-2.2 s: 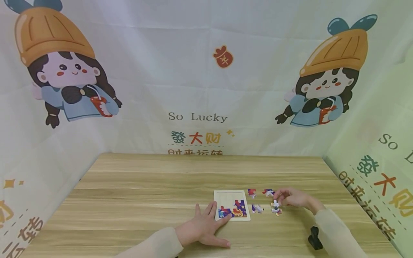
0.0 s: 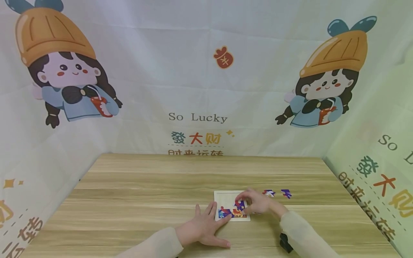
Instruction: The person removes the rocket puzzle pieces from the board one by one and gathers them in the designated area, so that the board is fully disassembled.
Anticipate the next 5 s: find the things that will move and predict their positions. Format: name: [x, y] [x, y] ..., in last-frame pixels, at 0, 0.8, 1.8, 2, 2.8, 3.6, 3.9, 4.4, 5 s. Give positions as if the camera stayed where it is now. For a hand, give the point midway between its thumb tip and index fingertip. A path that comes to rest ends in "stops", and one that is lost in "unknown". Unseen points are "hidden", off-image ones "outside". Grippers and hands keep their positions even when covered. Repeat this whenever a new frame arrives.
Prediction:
purple and red puzzle piece: [240, 205] [241, 205] [251, 196] [260, 195] [288, 201] [292, 207] [293, 208] hidden hidden
right hand: [233, 201] [234, 197] [245, 191] [254, 190] [279, 194] [282, 200] [279, 197] [258, 190] [236, 191]

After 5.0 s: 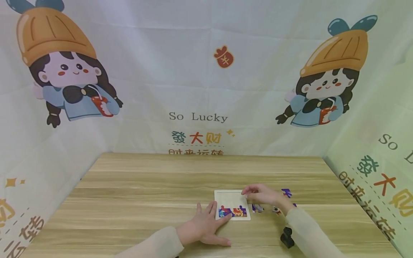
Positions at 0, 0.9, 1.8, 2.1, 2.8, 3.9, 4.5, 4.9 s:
blue and red corner puzzle piece: [224, 212] [224, 212] [224, 212] [224, 211] [229, 203] [258, 207] [261, 221] [260, 223]
right hand: [236, 190] [220, 196] [218, 199] [219, 200] [223, 192] [251, 195] [253, 208] [251, 209]

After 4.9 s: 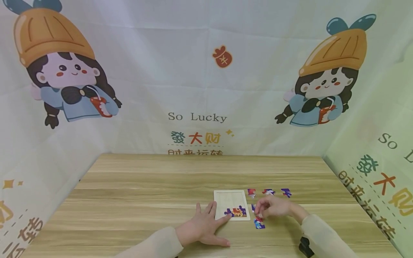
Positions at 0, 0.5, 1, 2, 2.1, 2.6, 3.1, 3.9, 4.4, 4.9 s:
purple and orange edge puzzle piece: [232, 212] [232, 212] [232, 212] [232, 212] [232, 212] [232, 213] [232, 212] [232, 212] [234, 209] [247, 206]
right hand: [251, 209] [240, 202] [234, 204] [229, 203] [229, 203] [229, 205] [229, 207] [229, 207] [231, 202] [242, 199]

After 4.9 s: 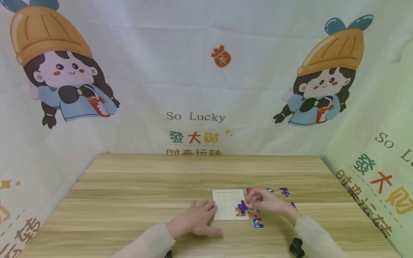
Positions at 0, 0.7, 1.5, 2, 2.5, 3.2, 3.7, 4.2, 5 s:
purple and orange edge puzzle piece: [245, 206] [269, 212] [279, 223] stops
right hand: [241, 198] [263, 204] [272, 213] [273, 212] [260, 206] [235, 201] [232, 203] stops

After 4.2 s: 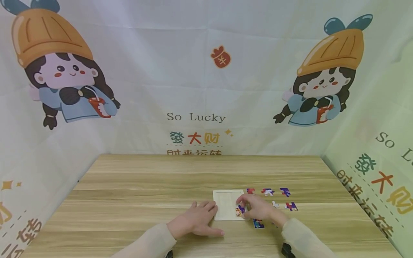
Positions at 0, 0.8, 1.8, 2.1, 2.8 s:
purple and yellow corner puzzle piece: [241, 211] [242, 210] [259, 210] [272, 209] [293, 211]
right hand: [232, 204] [233, 204] [252, 203] [261, 203] [281, 205]

